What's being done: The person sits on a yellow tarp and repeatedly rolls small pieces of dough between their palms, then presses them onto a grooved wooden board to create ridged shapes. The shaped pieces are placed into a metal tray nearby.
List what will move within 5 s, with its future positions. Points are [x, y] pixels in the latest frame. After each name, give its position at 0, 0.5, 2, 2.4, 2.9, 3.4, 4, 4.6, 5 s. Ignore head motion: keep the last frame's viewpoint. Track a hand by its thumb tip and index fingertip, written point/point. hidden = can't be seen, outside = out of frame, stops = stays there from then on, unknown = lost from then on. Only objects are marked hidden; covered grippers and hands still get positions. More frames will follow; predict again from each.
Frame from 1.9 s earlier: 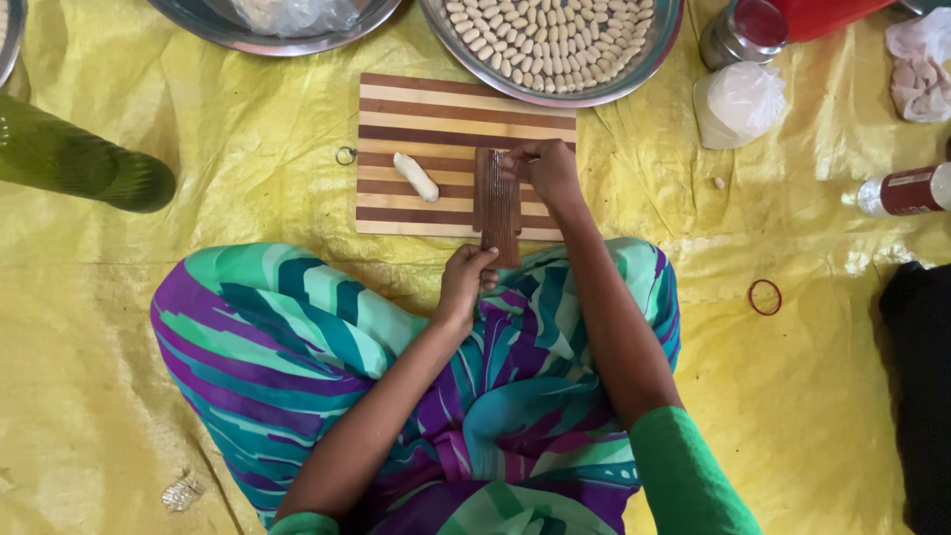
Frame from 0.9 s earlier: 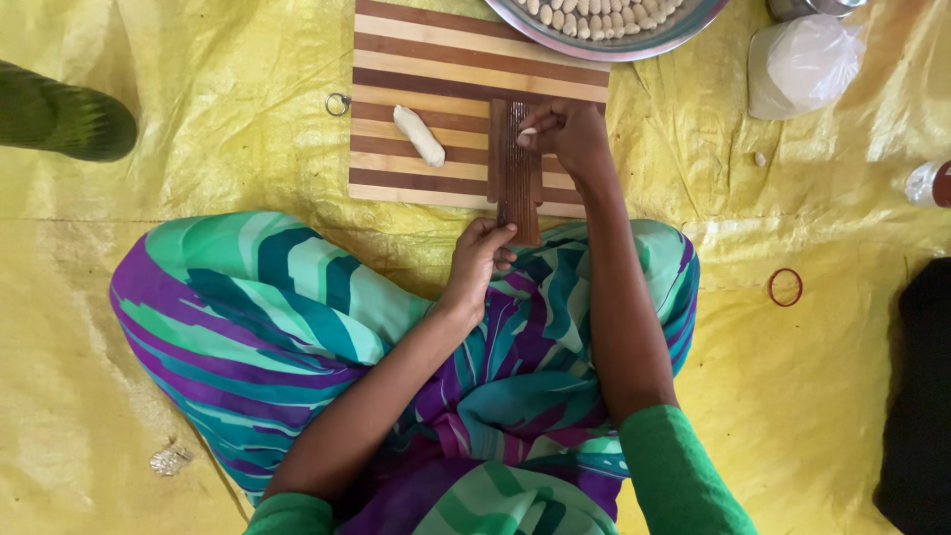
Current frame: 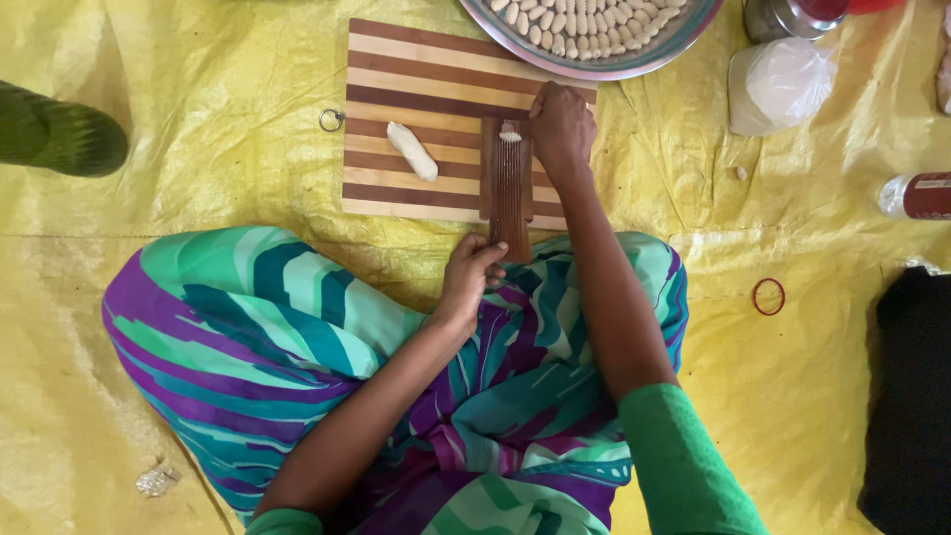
grooved wooden board: [507, 189] [509, 185] [510, 184] [509, 186] [518, 185] [533, 184] [543, 172] [537, 167] [534, 185]
small dough piece: [510, 135] [509, 125] [499, 124] [501, 123] [515, 111] [582, 45] [576, 40] [579, 38] hidden
right hand: [506, 131]/[539, 118] [529, 126]/[517, 111] [514, 118]/[504, 108] [519, 118]/[503, 111] [519, 110]/[525, 100] [582, 38]/[583, 29] [575, 35]/[574, 30] [590, 26]/[579, 16] [514, 69]/[521, 63]

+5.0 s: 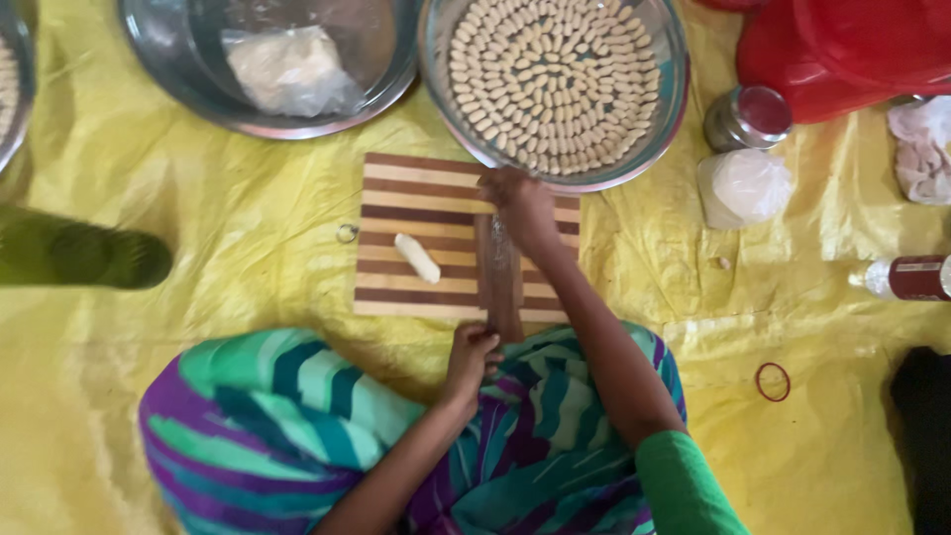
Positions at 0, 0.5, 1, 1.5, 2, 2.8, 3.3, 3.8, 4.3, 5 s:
grooved wooden board: [499, 276] [528, 330] [528, 330] [528, 330] [528, 330] [528, 330] [528, 330] [525, 304] [525, 313] [525, 317]
dough log: [418, 259] [445, 277] [484, 315] [469, 304] [472, 298] [466, 292] [446, 260] [436, 271] stops
small dough piece: hidden hidden hidden hidden hidden [507, 296] [555, 263] [554, 266] [545, 269] [544, 269]
left hand: [496, 337]/[485, 329] [435, 299]/[447, 303] [495, 318]/[497, 315] [479, 311]/[479, 306] [498, 320]/[493, 309] [488, 312]/[488, 303] [461, 289]/[435, 254] [524, 335]/[497, 316] [520, 320]/[511, 318] [518, 321]/[509, 322]
right hand: [485, 189]/[491, 184] [452, 304]/[463, 284] [504, 338]/[491, 318] [490, 331]/[486, 316] [500, 299]/[502, 298] [517, 299]/[508, 288] [551, 262]/[546, 255] stops

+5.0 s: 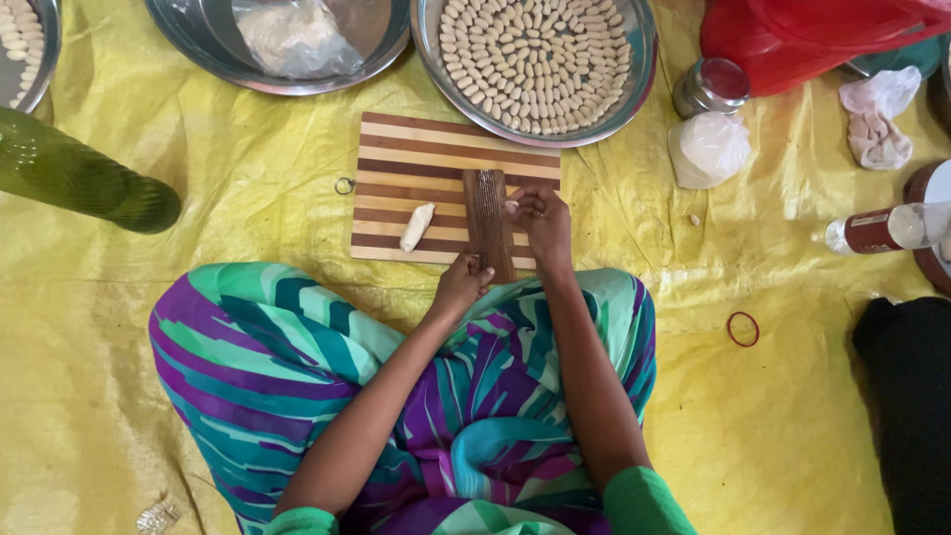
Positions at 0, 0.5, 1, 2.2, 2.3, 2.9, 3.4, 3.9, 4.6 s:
grooved wooden board: [487, 226] [487, 220] [488, 224] [486, 206] stops
small dough piece: [511, 207] [517, 194] [515, 201] [488, 193] [487, 194] [483, 169] [483, 168] [510, 107] [502, 114]
right hand: [513, 201]/[514, 192] [517, 195]/[513, 194] [514, 199]/[516, 192] [489, 200]/[495, 185] [494, 193]/[501, 174] [505, 159]/[495, 154] [503, 165]/[485, 160] [504, 107]/[505, 101] [506, 116]/[504, 114]

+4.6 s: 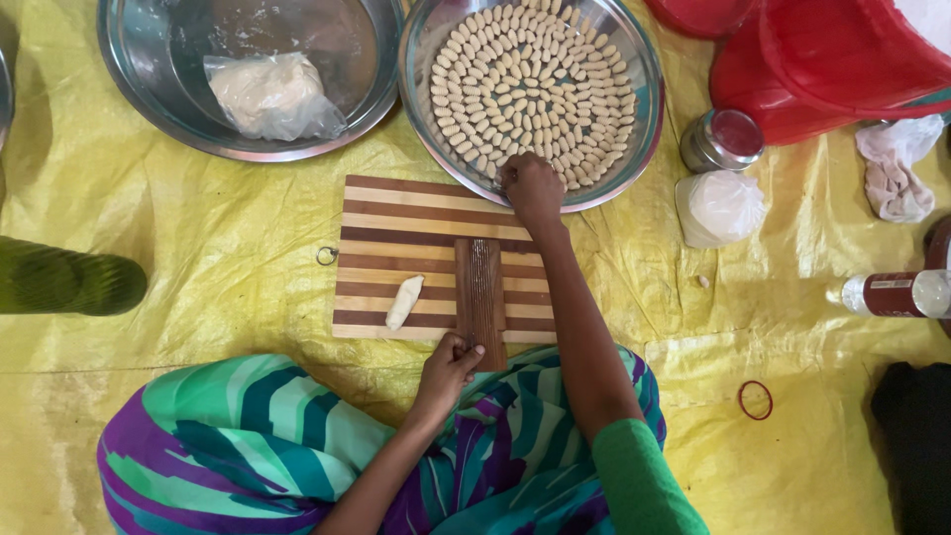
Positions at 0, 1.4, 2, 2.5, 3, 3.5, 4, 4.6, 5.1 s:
grooved wooden board: [480, 302] [491, 384] [491, 384] [491, 384] [491, 384] [491, 384] [491, 384] [493, 347] [489, 352]
dough log: [404, 302] [459, 368] [450, 344] [449, 338] [445, 346] [444, 340] [383, 285] [386, 295] [386, 295]
small dough piece: hidden hidden hidden hidden hidden [486, 330] [536, 294] [532, 290] [521, 306]
left hand: [482, 347]/[471, 355] [457, 338]/[477, 336] [463, 340]/[461, 328] [466, 348]/[462, 326] [463, 350]/[459, 338] [463, 346]/[460, 338] [438, 329]/[417, 304] [491, 350]/[470, 335] [486, 350]/[468, 335]
right hand: [510, 177]/[507, 174] [480, 369]/[474, 348] [481, 356]/[477, 343] [476, 350]/[476, 333] [472, 376]/[466, 347] [492, 332]/[490, 320] [534, 296]/[532, 285] [531, 292]/[527, 288] [512, 305]/[510, 295]

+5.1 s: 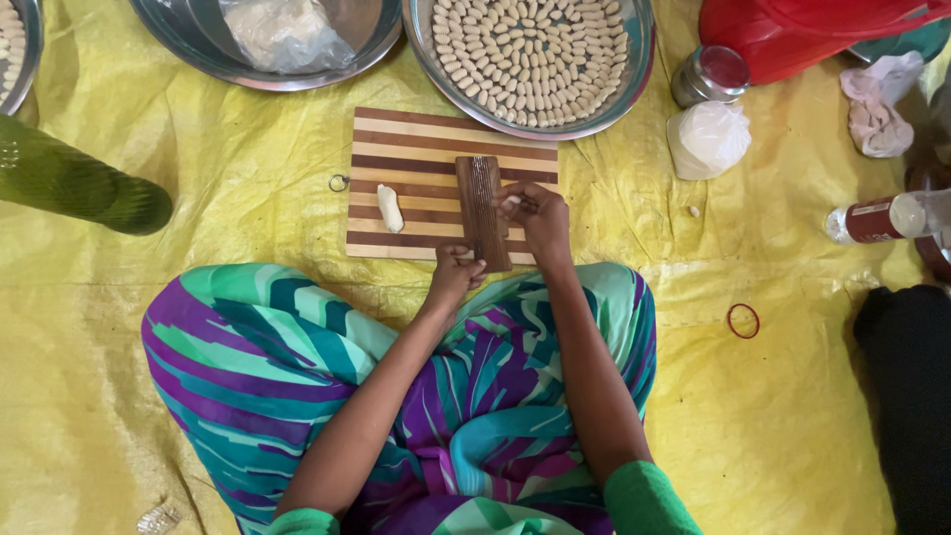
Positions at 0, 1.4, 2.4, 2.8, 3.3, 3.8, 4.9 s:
right hand: [503, 201]/[501, 193] [508, 197]/[510, 188] [508, 196]/[508, 186] [512, 190]/[509, 184] [510, 191]/[512, 175] [508, 192]/[515, 183] [515, 186]/[514, 186]

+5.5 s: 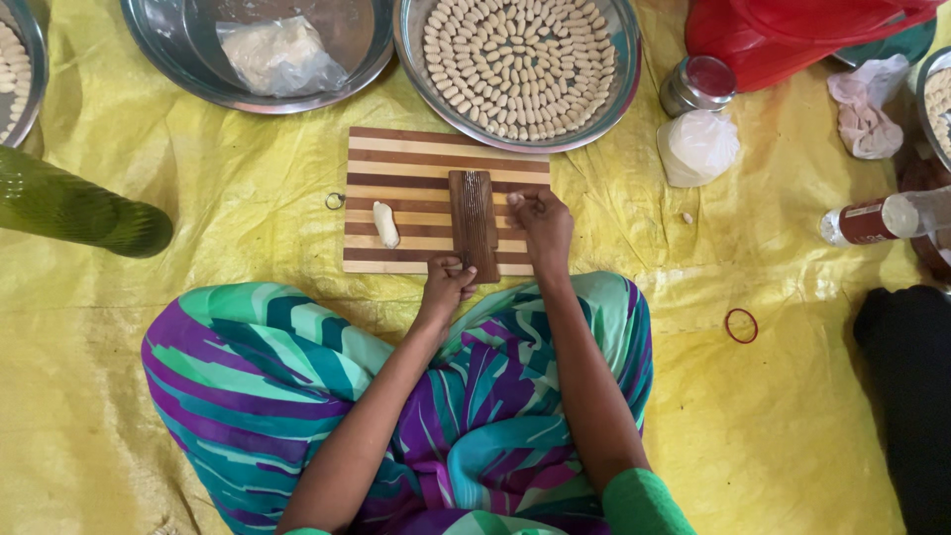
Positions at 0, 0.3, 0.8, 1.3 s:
small dough piece: [516, 199] [517, 204] [860, 134] [540, 172]
right hand: [514, 200]/[515, 200] [508, 202]/[518, 182] [835, 142]/[855, 126] [540, 176]/[540, 161]

